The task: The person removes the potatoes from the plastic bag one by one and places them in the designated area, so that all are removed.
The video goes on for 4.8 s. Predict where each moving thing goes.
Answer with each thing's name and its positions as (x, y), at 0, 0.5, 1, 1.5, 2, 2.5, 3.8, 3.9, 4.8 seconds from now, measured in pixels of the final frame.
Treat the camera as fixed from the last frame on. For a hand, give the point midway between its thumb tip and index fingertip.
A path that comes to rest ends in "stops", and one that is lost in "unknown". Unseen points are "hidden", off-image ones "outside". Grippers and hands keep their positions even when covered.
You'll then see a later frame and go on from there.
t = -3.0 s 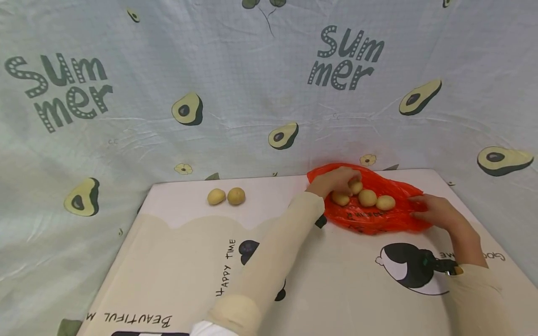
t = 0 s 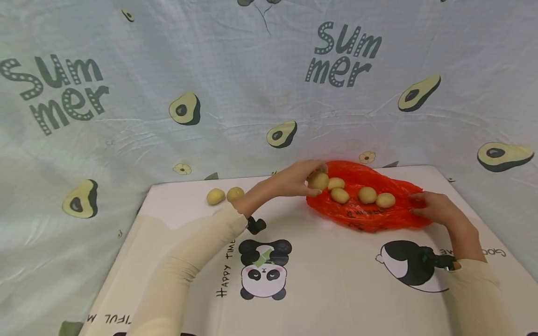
round yellow-brown potato: (319, 181) (308, 190) (283, 193) (241, 198) (229, 196) (236, 193) (245, 194) (245, 194) (248, 190)
left hand: (321, 183) (309, 193) (284, 196) (243, 201) (235, 201) (239, 197) (247, 197) (248, 197) (250, 193)

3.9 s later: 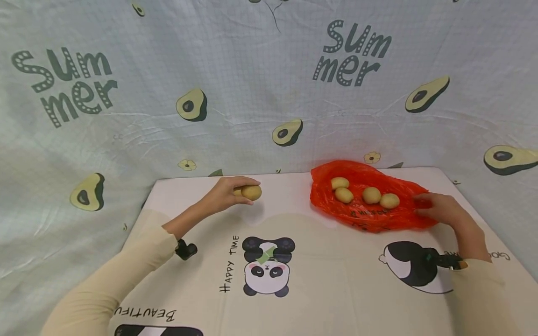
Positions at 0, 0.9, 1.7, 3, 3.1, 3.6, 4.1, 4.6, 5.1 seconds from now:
left hand: (253, 194) (255, 190) (256, 188) (257, 191) (257, 192) (258, 196) (263, 193) (295, 186) (327, 185)

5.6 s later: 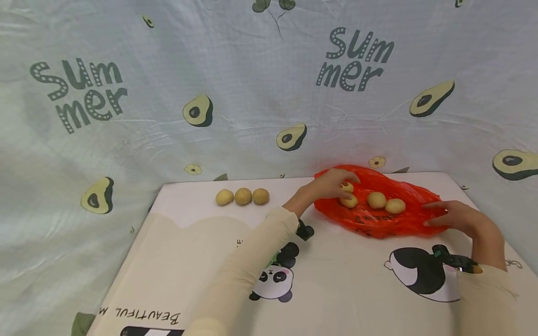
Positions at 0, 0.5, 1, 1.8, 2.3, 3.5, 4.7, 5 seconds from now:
oval yellow potato: (349, 200) (349, 200) (348, 200) (356, 199) (353, 191) (342, 191) (320, 190) (305, 188)
left hand: (351, 191) (354, 192) (350, 199) (357, 200) (354, 195) (342, 194) (320, 191) (305, 191)

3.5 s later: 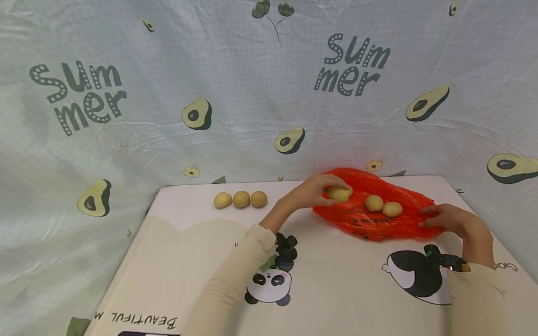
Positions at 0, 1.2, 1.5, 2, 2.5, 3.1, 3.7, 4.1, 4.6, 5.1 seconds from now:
oval yellow potato: (340, 194) (319, 193) (303, 191) (277, 195) (250, 200) (225, 206) (218, 208) stops
left hand: (339, 196) (318, 194) (303, 194) (277, 198) (250, 201) (226, 209) (217, 210) stops
right hand: (417, 220) (419, 215) (423, 211) (428, 208) (433, 210) (434, 215) (433, 215) (433, 216) (429, 215) (427, 215)

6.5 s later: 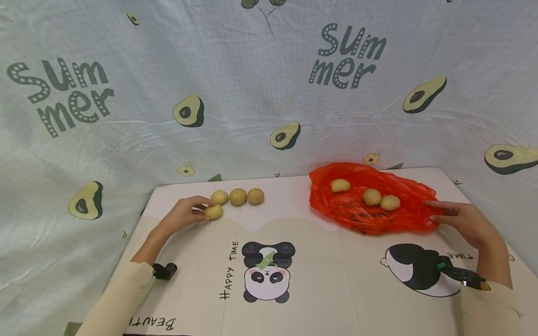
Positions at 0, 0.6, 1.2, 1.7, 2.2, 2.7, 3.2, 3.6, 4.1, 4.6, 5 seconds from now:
oblong pale yellow potato: (340, 186) (340, 186) (340, 186) (340, 186) (340, 186) (340, 186) (340, 186) (341, 186) (343, 186) (344, 192) (335, 198)
left hand: (207, 212) (208, 212) (222, 191) (260, 190) (290, 188) (317, 185) (337, 184) (342, 184) (342, 187) (346, 193) (334, 199)

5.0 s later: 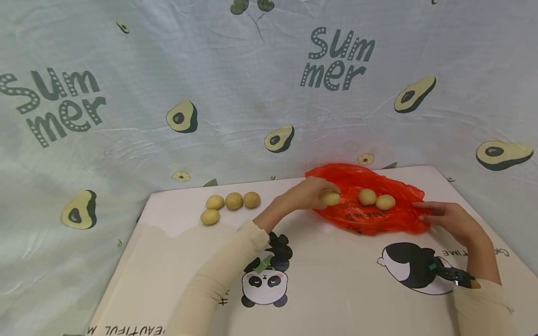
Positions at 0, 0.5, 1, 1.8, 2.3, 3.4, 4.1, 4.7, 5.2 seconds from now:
oblong pale yellow potato: (330, 199) (324, 198) (320, 198) (300, 195) (279, 195) (246, 200) (232, 206) (228, 209) (228, 211)
left hand: (329, 200) (322, 200) (320, 200) (302, 195) (281, 195) (249, 198) (234, 204) (229, 207) (230, 208)

